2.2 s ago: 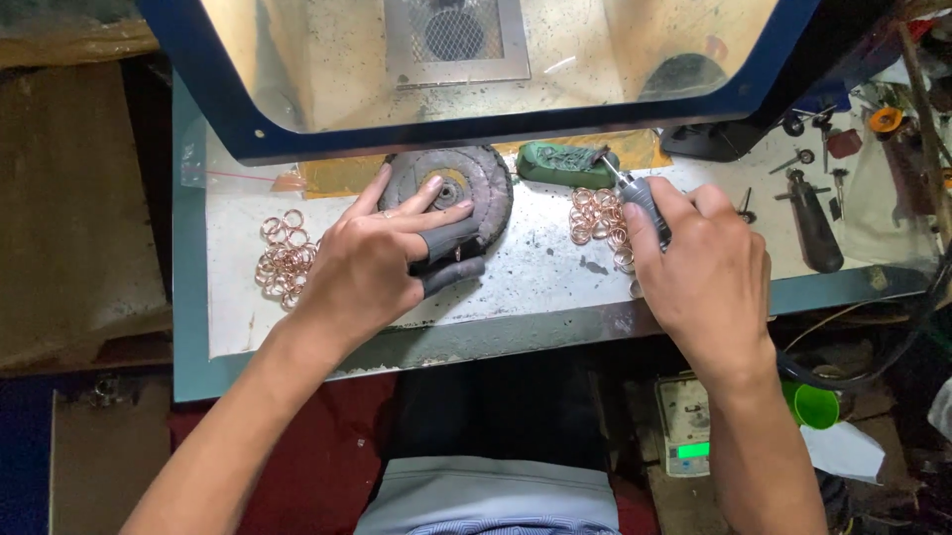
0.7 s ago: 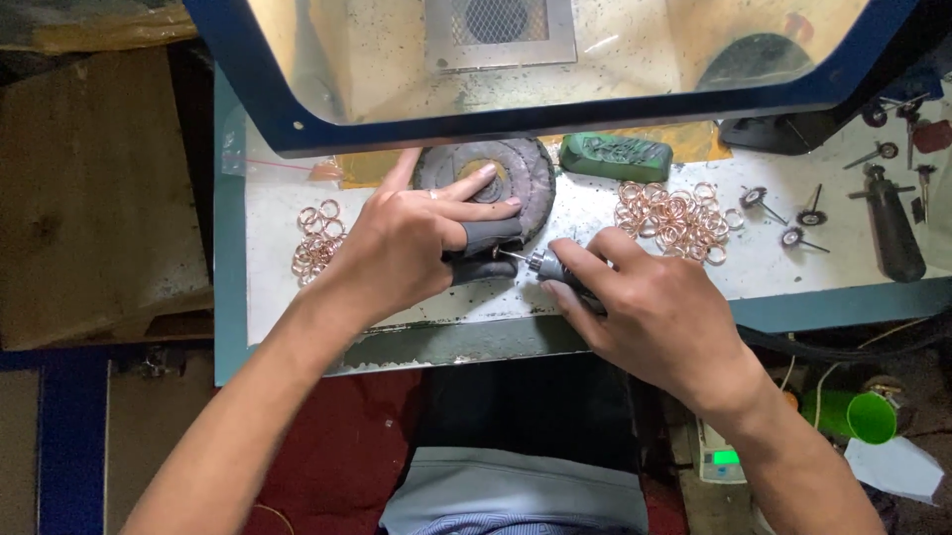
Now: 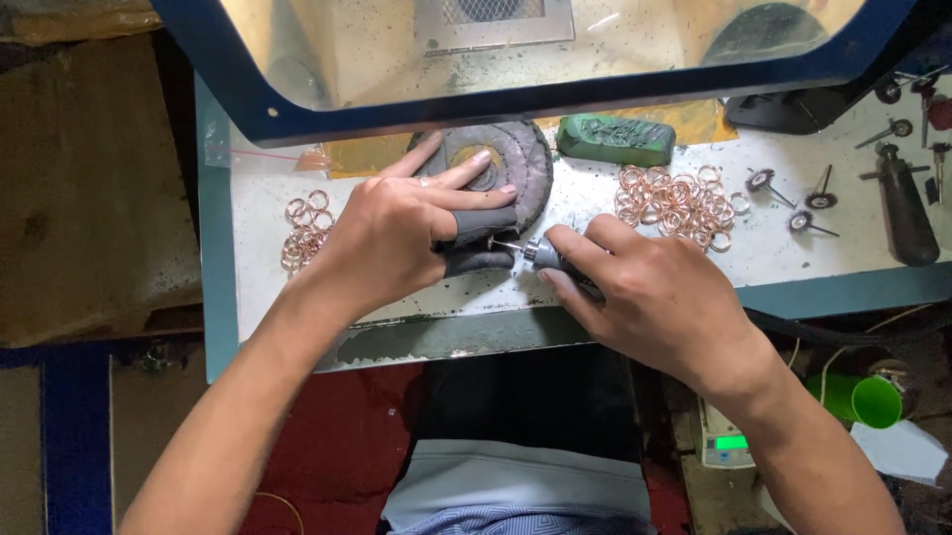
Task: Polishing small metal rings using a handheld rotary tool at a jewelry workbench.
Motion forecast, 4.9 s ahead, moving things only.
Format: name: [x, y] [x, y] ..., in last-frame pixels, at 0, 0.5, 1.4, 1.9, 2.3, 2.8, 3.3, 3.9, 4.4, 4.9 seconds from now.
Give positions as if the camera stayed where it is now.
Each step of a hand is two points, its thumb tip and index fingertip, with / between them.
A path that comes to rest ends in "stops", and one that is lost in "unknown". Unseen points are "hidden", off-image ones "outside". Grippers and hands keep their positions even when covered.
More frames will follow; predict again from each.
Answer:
left hand: [460, 238]/[467, 263] [469, 241]/[473, 261] [446, 238]/[469, 257] [467, 237]/[474, 257] [451, 230]/[452, 268] [467, 240]/[474, 257] [438, 232]/[453, 269] [483, 249]/[493, 242] [480, 243]/[480, 254] [475, 245]/[487, 247]

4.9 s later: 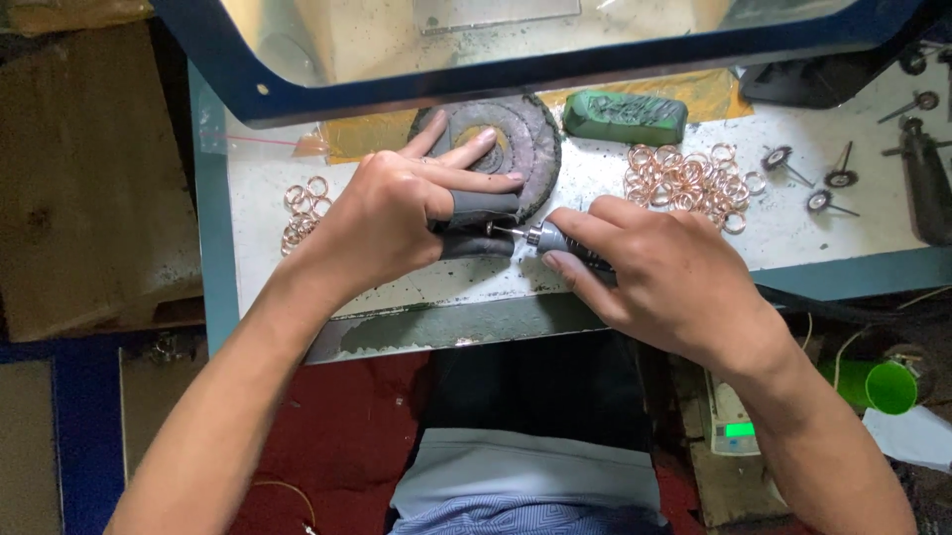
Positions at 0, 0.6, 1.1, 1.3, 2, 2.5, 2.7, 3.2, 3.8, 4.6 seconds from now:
gray handheld rotary tool: [564, 242] [566, 240] [565, 242] [565, 243] [564, 243] [564, 242] [569, 248] [741, 235] [737, 261] [621, 267]
left hand: [477, 231]/[490, 232] [460, 224]/[466, 252] [454, 225]/[465, 252] [455, 222]/[469, 247] [480, 237]/[484, 239] [468, 228]/[482, 240] [433, 222]/[433, 264] [408, 228]/[429, 278] [376, 269]/[347, 257] [388, 305]/[354, 236]
right hand: [553, 261]/[556, 223] [553, 258]/[556, 218] [552, 261]/[554, 224] [556, 262]/[557, 221] [555, 261]/[554, 223] [551, 261]/[555, 221] [558, 267]/[561, 221] [715, 247]/[727, 181] [702, 278]/[729, 213] [600, 291]/[603, 251]

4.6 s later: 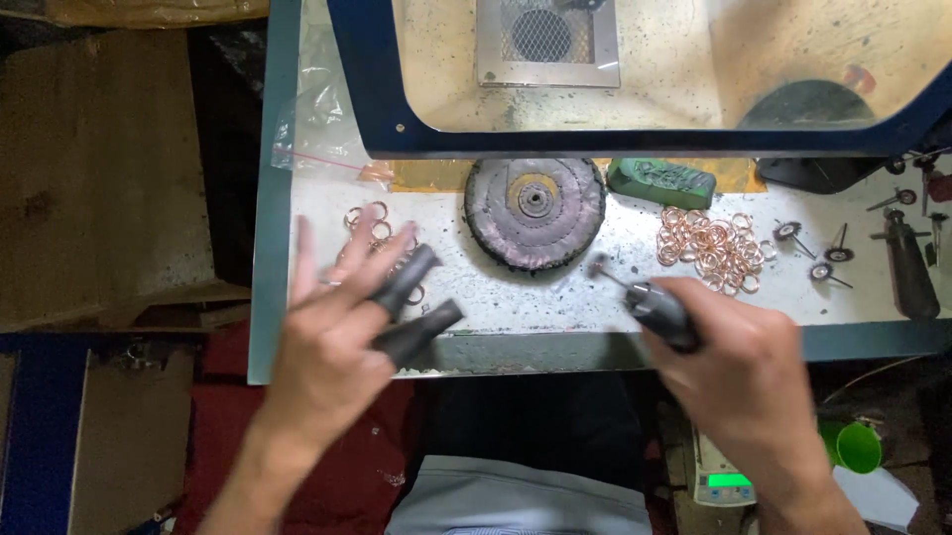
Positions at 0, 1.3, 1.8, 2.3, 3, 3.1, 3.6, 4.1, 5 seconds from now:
gray handheld rotary tool: [662, 314] [568, 256] [727, 258] [742, 238] [650, 311] [622, 309] [603, 294] stops
left hand: [456, 329]/[432, 262] [491, 283]/[522, 289] [492, 271]/[495, 315] [482, 269]/[482, 316] [469, 246]/[487, 306] [477, 254]/[479, 297] [472, 253]/[496, 289] [472, 248]/[488, 294] [471, 254]/[478, 296]
right hand: [639, 334]/[647, 297] [546, 264]/[562, 236] [711, 257]/[726, 221] [725, 239]/[748, 219] [626, 322]/[635, 276] [600, 323]/[608, 279] [581, 309]/[597, 263] [585, 313]/[594, 266] [592, 308]/[591, 259]

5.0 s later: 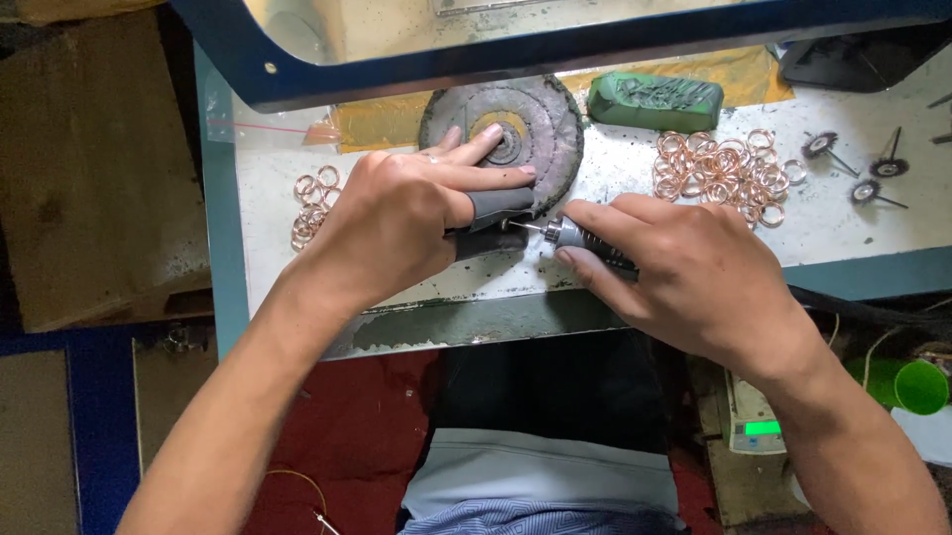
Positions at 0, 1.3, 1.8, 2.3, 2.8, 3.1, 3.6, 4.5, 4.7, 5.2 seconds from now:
gray handheld rotary tool: [583, 239] [580, 244] [582, 240] [579, 239] [579, 244] [581, 241] [579, 243] [695, 245] [751, 238] [757, 221]
left hand: [425, 213]/[433, 260] [423, 206]/[461, 245] [416, 214]/[440, 251] [424, 208]/[456, 250] [411, 212]/[503, 199] [415, 211]/[504, 200] [418, 211]/[477, 232] [417, 219]/[436, 266] [410, 218]/[467, 244] [407, 276]/[350, 263]
right hand: [568, 261]/[567, 204] [566, 261]/[562, 208] [566, 259]/[562, 210] [564, 253]/[567, 205] [566, 261]/[562, 211] [564, 257]/[568, 209] [568, 261]/[565, 210] [667, 255]/[682, 200] [712, 258]/[742, 189] [720, 231]/[755, 180]

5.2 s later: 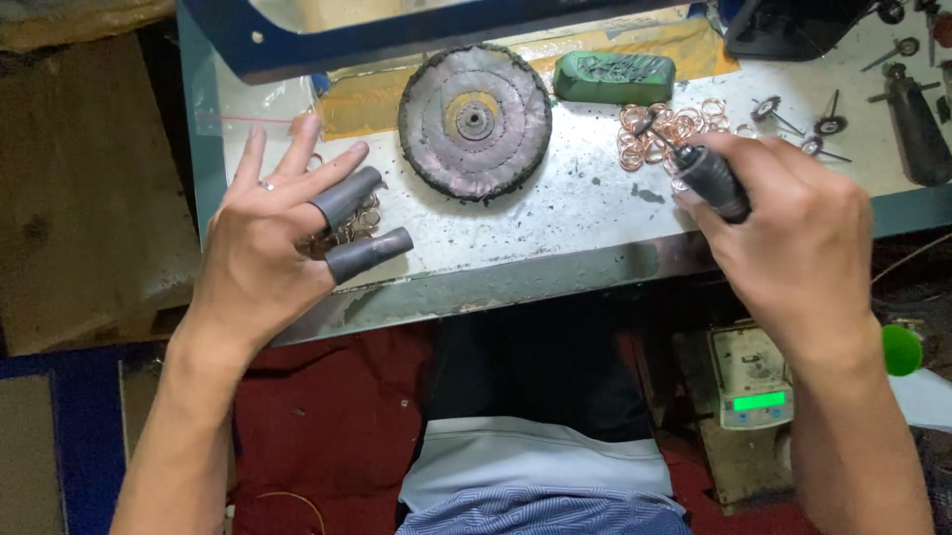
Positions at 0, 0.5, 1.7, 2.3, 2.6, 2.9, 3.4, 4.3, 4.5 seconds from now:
gray handheld rotary tool: [711, 180] [682, 173] [511, 176] [716, 127] [709, 125] [706, 131] [548, 214] stops
left hand: [394, 250]/[340, 242] [376, 293]/[337, 253] [437, 204]/[451, 219] [421, 208]/[425, 253] [415, 209]/[417, 251] [429, 212]/[418, 247] [409, 199]/[413, 242] [406, 187]/[414, 230] [405, 187]/[410, 227]
right hand: [681, 193]/[705, 142] [677, 183]/[691, 145] [477, 195]/[502, 163] [689, 122]/[719, 88] [682, 119]/[713, 85] [677, 123]/[699, 87] [525, 237]/[540, 187] [534, 236]/[543, 191] [535, 233]/[540, 184]

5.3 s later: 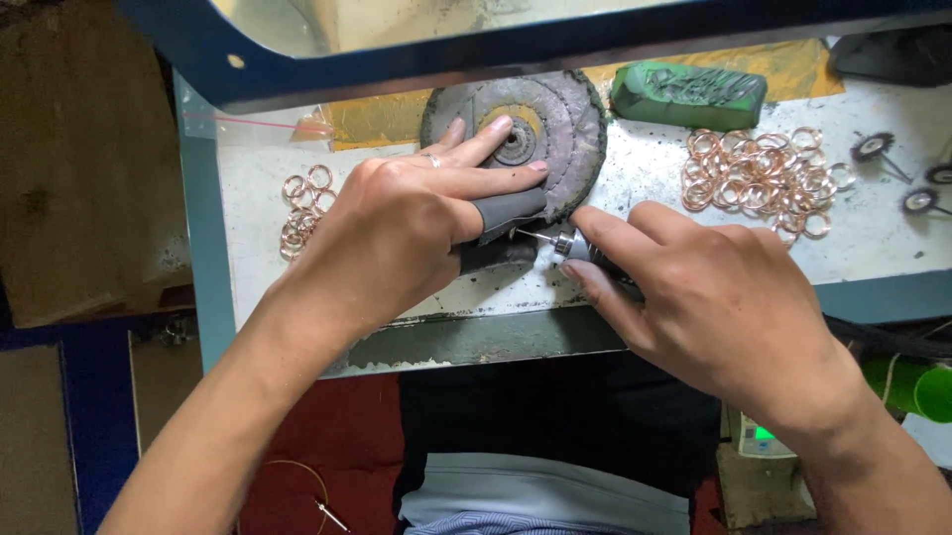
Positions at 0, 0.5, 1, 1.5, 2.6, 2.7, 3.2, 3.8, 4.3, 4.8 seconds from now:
left hand: [429, 212]/[442, 265] [430, 219]/[492, 227] [427, 227]/[481, 233] [431, 216]/[431, 270] [429, 219]/[435, 269] [428, 220]/[430, 270] [433, 221]/[449, 264] [441, 207]/[486, 228] stops
right hand: [574, 275]/[589, 222] [588, 256]/[562, 202] [580, 269]/[559, 213] [567, 272]/[575, 216] [570, 270]/[570, 219] [567, 272]/[568, 220] [563, 264]/[571, 217] [578, 261]/[573, 220] [575, 266]/[568, 222] [570, 264]/[569, 223]

